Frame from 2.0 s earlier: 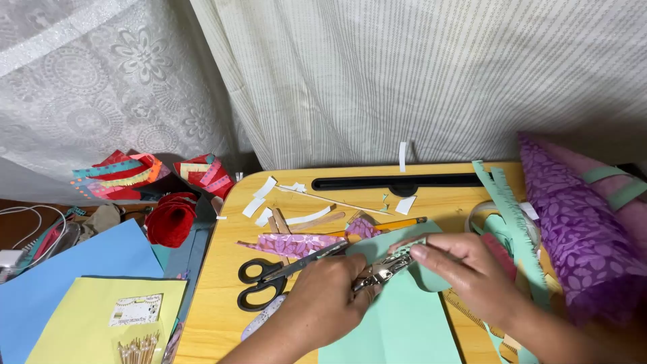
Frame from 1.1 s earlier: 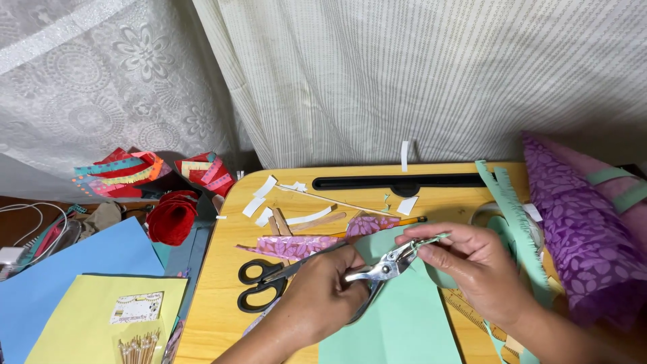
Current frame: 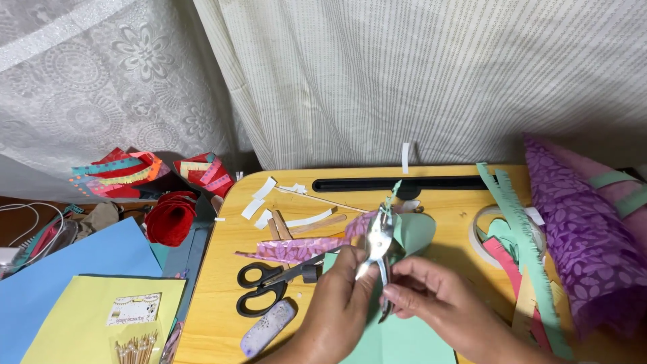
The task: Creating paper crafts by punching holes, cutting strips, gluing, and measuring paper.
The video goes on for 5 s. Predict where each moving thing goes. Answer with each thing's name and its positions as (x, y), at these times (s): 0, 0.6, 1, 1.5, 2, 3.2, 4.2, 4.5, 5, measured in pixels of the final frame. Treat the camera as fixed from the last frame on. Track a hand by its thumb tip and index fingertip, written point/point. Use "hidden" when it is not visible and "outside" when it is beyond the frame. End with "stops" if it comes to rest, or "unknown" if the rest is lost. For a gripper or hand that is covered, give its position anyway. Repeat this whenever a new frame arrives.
metal hole punch: (379, 248) (400, 268) (397, 266) (392, 266) (391, 265) (360, 291) (385, 254) (384, 258) (384, 262)
green paper with flower cutout: (406, 233) (406, 224) (405, 221) (394, 218) (398, 225) (412, 222) stops
left hand: (374, 267)/(371, 273) (399, 287)/(390, 297) (395, 289)/(393, 288) (382, 282)/(372, 292) (382, 281)/(372, 292) (370, 290)/(384, 293) (382, 293)/(383, 289) (376, 295)/(368, 293) (368, 298)/(361, 292)
right hand: (387, 292)/(381, 288) (389, 287)/(397, 324) (390, 289)/(398, 324) (440, 236)/(427, 189) (421, 245)/(420, 198) (398, 292)/(390, 271) (388, 287)/(383, 259) (387, 284)/(378, 278) (391, 285)/(379, 284)

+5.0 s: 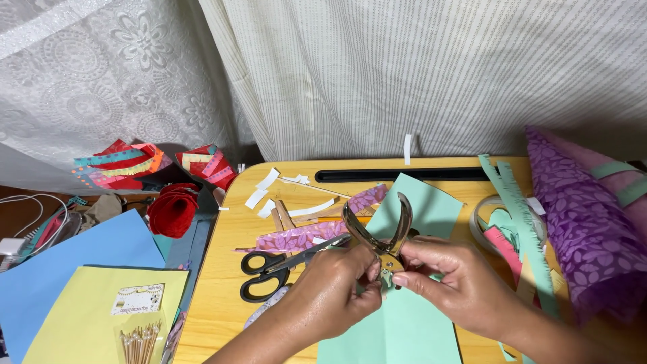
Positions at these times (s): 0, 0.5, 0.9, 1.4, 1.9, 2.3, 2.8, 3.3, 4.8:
metal hole punch: (386, 253) (388, 256) (389, 255) (385, 250) (375, 252) (396, 248) (354, 230) (322, 215) (315, 224)
green paper with flower cutout: (421, 210) (421, 210) (421, 210) (421, 210) (421, 210) (421, 210) (421, 210) (409, 219) (385, 218)
left hand: (370, 288)/(364, 282) (383, 296)/(392, 289) (386, 290)/(393, 285) (368, 288)/(376, 278) (377, 259)/(366, 257) (387, 285)/(390, 212) (349, 246)/(341, 222) (321, 234)/(304, 210) (393, 262)/(394, 267)
right hand: (393, 275)/(382, 274) (397, 275)/(373, 262) (399, 271)/(371, 260) (388, 273)/(389, 278) (390, 284)/(383, 245) (418, 250)/(410, 240) (460, 259)/(444, 257) (445, 293)/(440, 275) (405, 277)/(406, 268)

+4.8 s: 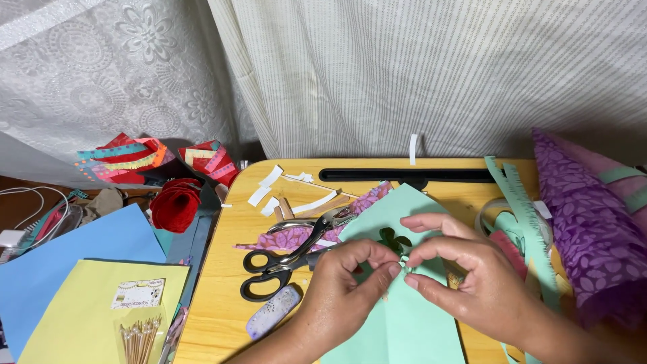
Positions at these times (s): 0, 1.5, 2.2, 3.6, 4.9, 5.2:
left hand: (397, 264)/(398, 269) (391, 264)/(395, 269) (398, 269)/(399, 276) (370, 240)/(373, 246) (393, 269)/(388, 281) (391, 271)/(384, 280)

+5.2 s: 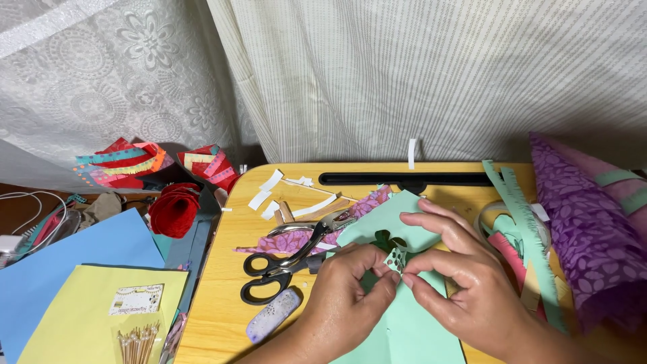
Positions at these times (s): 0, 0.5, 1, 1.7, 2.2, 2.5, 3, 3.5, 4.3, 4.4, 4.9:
left hand: (393, 274)/(386, 283) (388, 268)/(385, 277) (386, 270)/(378, 279) (391, 272)/(389, 273) (393, 265)/(388, 272) (392, 266)/(395, 265) (395, 273)/(394, 274) (387, 274)/(391, 278) (382, 266)/(383, 271) (366, 254)/(371, 256) (344, 232)/(348, 236)
right hand: (406, 275)/(408, 279) (409, 274)/(407, 277) (406, 275)/(405, 269) (404, 274)/(404, 276) (407, 284)/(413, 286) (407, 273)/(402, 269) (405, 274)/(406, 276) (403, 276)/(403, 278) (411, 274)/(409, 280) (411, 284)/(408, 286) (418, 284)/(391, 268)

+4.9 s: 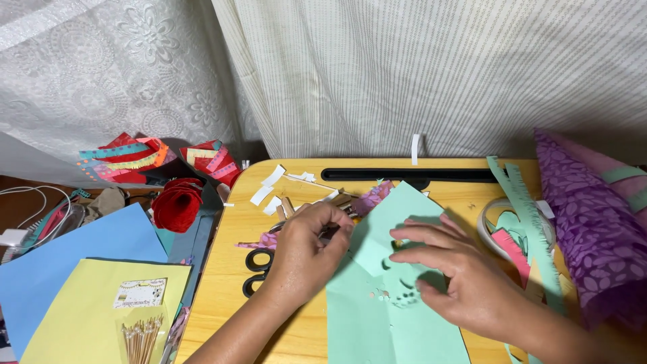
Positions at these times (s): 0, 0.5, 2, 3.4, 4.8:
green paper with flower cutout: (392, 224) (400, 229) (391, 227) (406, 205) (389, 211)
left hand: (345, 229)/(349, 233) (349, 264)/(367, 234) (365, 232)/(361, 235) (359, 228)/(354, 221) (350, 221)/(353, 232)
right hand: (420, 281)/(392, 265) (449, 285)/(425, 286) (441, 225)/(433, 185) (440, 234)/(439, 205) (445, 234)/(439, 229)

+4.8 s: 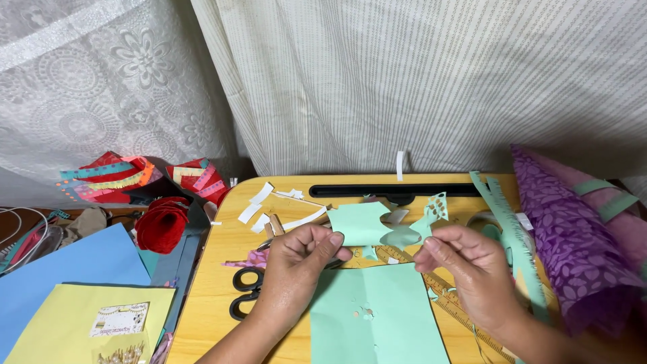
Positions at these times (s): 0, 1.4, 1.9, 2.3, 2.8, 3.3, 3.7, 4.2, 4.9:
green paper with flower cutout: (376, 224) (508, 129) (446, 223) (454, 256) (449, 236) stops
small green paper scrap: (370, 253) (370, 253) (371, 251) (375, 256) (381, 262) (394, 271) (392, 275) (395, 296) (428, 278)
left hand: (339, 235)/(342, 246) (356, 260)/(367, 250) (361, 242)/(371, 245) (364, 253)/(370, 255) (389, 271)/(380, 264) (367, 257)/(362, 255) (362, 259)/(373, 262) (291, 231)/(299, 235) (244, 273)/(261, 264)
right hand: (431, 246)/(425, 242) (531, 177)/(558, 129) (484, 216)/(471, 199) (493, 242)/(486, 238) (386, 264)/(389, 272) (384, 283)/(391, 274) (394, 265)/(393, 273) (405, 300)/(405, 310) (440, 284)/(450, 295)

